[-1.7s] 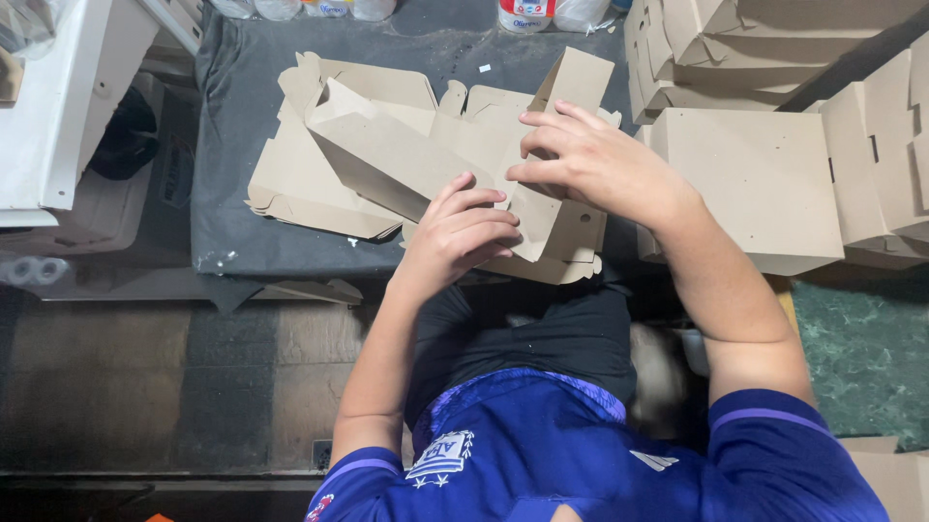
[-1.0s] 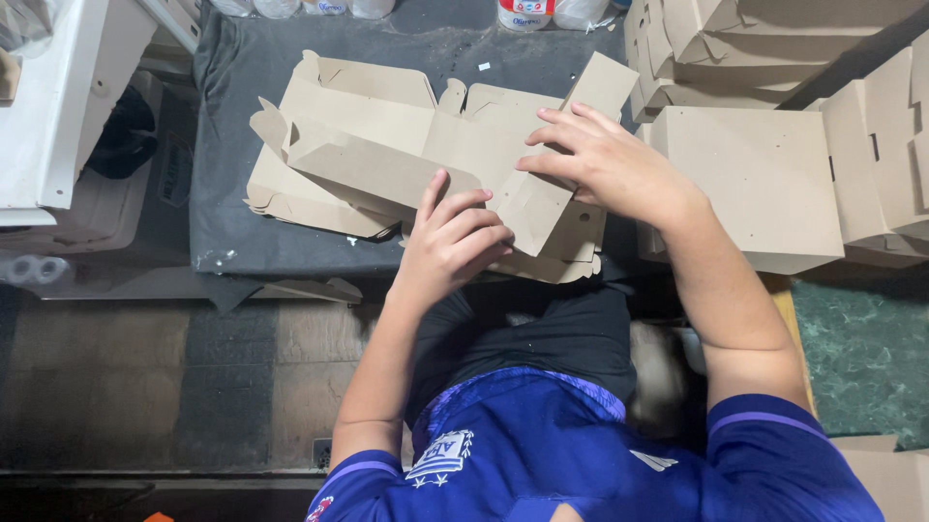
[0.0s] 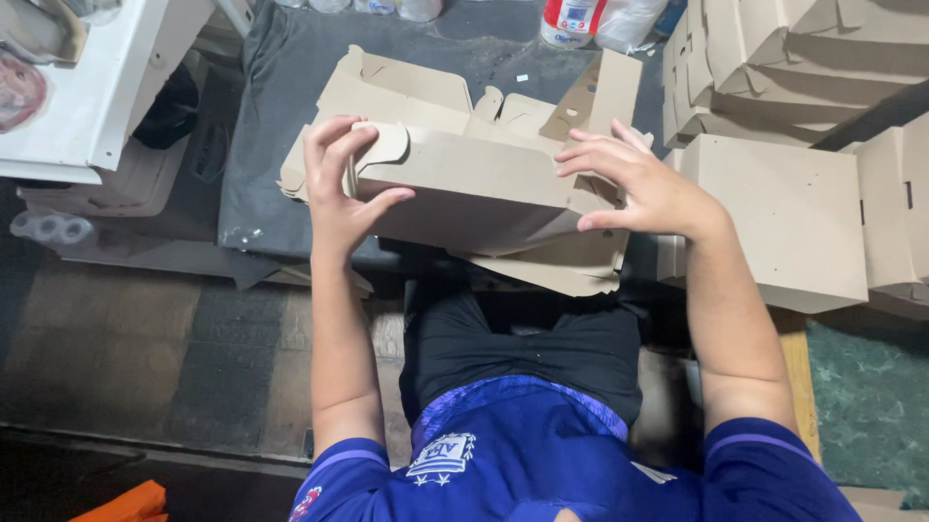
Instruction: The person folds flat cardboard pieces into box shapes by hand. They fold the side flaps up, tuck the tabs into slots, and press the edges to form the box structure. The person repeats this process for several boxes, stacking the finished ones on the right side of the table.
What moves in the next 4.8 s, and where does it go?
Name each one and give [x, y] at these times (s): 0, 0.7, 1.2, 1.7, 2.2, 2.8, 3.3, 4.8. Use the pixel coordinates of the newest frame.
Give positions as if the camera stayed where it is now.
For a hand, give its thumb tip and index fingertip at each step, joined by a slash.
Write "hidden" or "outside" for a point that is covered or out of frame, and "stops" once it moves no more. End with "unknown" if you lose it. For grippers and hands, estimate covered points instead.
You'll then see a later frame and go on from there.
brown cardboard clamshell box: [493, 174] [489, 179] [489, 181] [487, 179] [506, 168] [532, 161] [517, 148] [528, 151]
left hand: [421, 191]/[373, 128] [425, 215]/[387, 166] [433, 234]/[396, 180] [422, 220]/[368, 153] [417, 260]/[397, 183] [454, 282]/[443, 237] [456, 265]/[448, 238] [457, 241]/[394, 182]
right hand: [571, 236]/[560, 178] [546, 212]/[537, 166] [551, 213]/[542, 167] [553, 208]/[548, 163] [578, 179]/[588, 134] [596, 189]/[626, 155] [635, 186]/[629, 159] [570, 225]/[590, 175]

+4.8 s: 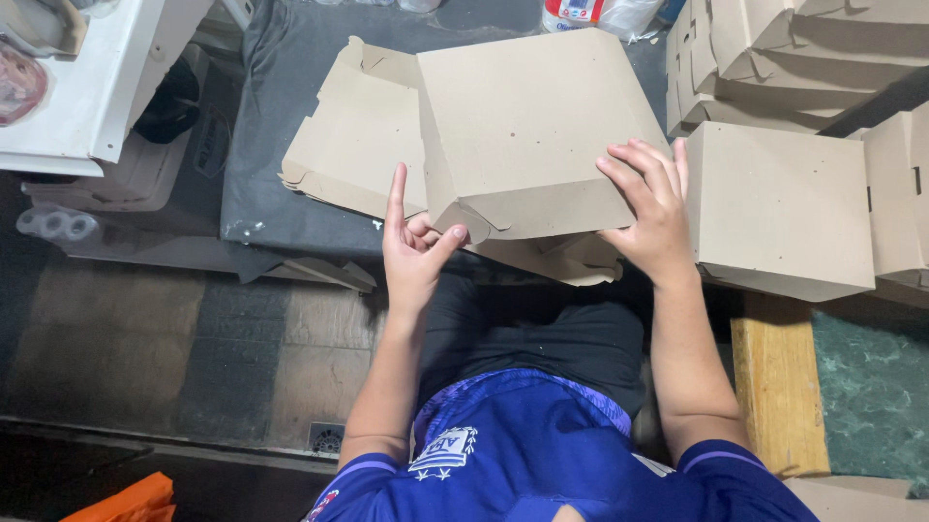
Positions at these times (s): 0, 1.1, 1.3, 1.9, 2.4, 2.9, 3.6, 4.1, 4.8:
brown cardboard clamshell box: [534, 138] [530, 127] [530, 118] [530, 119] [532, 116] [524, 121] [539, 132] stops
left hand: [463, 230]/[399, 171] [450, 203]/[410, 186] [456, 203]/[411, 178] [443, 198]/[415, 181] [441, 199]/[406, 179] [513, 216]/[510, 191] [518, 189]/[515, 190] [556, 201]/[547, 199] [559, 196]/[555, 197]
right hand: [577, 213]/[597, 161] [537, 214]/[557, 166] [534, 212]/[554, 163] [531, 208]/[553, 162] [534, 202]/[554, 156] [517, 204]/[535, 157] [590, 218]/[630, 164] [584, 205]/[624, 159] [582, 217]/[615, 177]

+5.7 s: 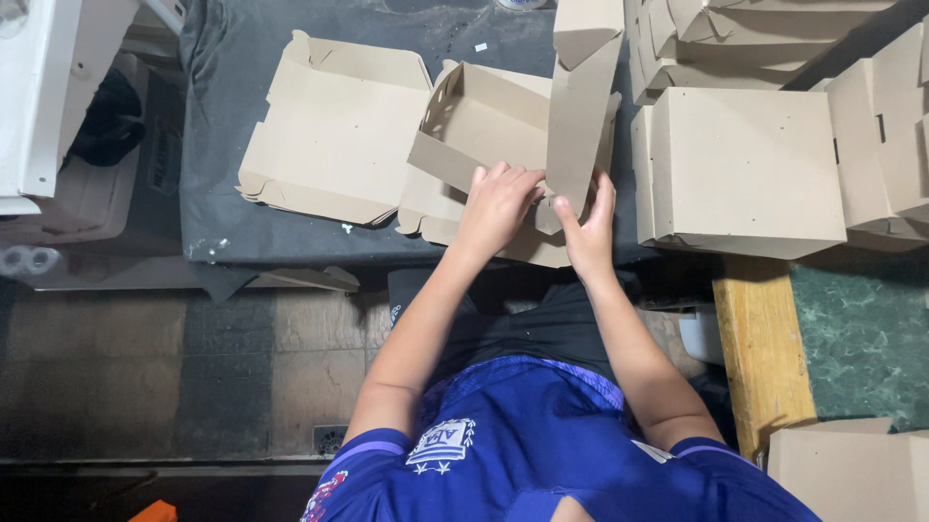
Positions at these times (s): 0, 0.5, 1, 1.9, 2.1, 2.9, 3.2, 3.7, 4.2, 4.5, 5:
brown cardboard clamshell box: [530, 128] [540, 130] [537, 129] [556, 135] [570, 145] [547, 134] [516, 126] [532, 123] [521, 148] [527, 156] [526, 160]
left hand: [541, 191]/[544, 177] [539, 204]/[542, 190] [526, 206]/[528, 198] [521, 216]/[520, 212] [496, 213]/[497, 201] [437, 206]/[425, 181] [472, 203]/[467, 180] [552, 242]/[556, 225] [456, 167]/[411, 121] [454, 171]/[424, 145] [451, 181]/[417, 141]
right hand: [557, 201]/[595, 166] [537, 213]/[584, 175] [537, 217]/[568, 182] [532, 220]/[556, 203] [531, 221]/[553, 205] [548, 225]/[605, 183] [533, 239]/[582, 181] [539, 238]/[601, 195] [548, 230]/[588, 184] [546, 235]/[578, 193] [573, 215]/[587, 183]

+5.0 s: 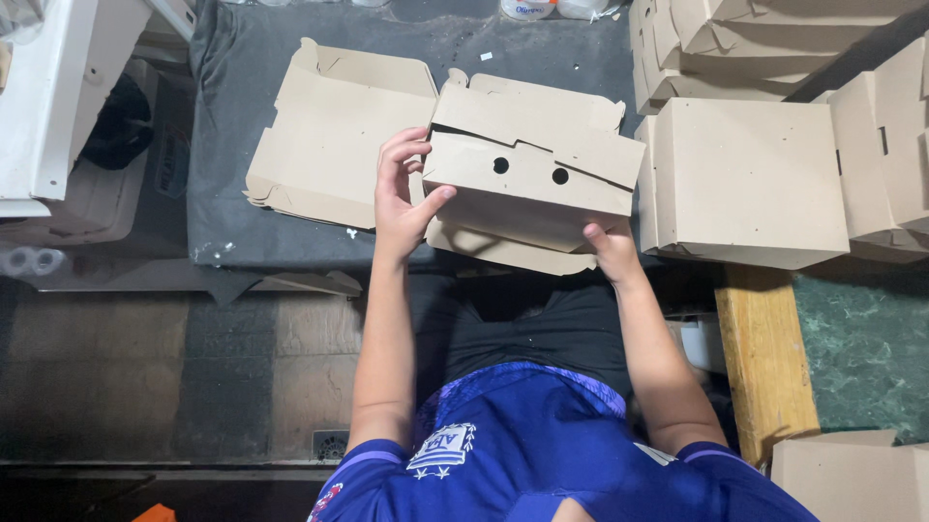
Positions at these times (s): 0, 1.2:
left hand: [458, 185]/[425, 145] [444, 172]/[428, 136]
right hand: [577, 221]/[592, 189] [558, 227]/[576, 198]

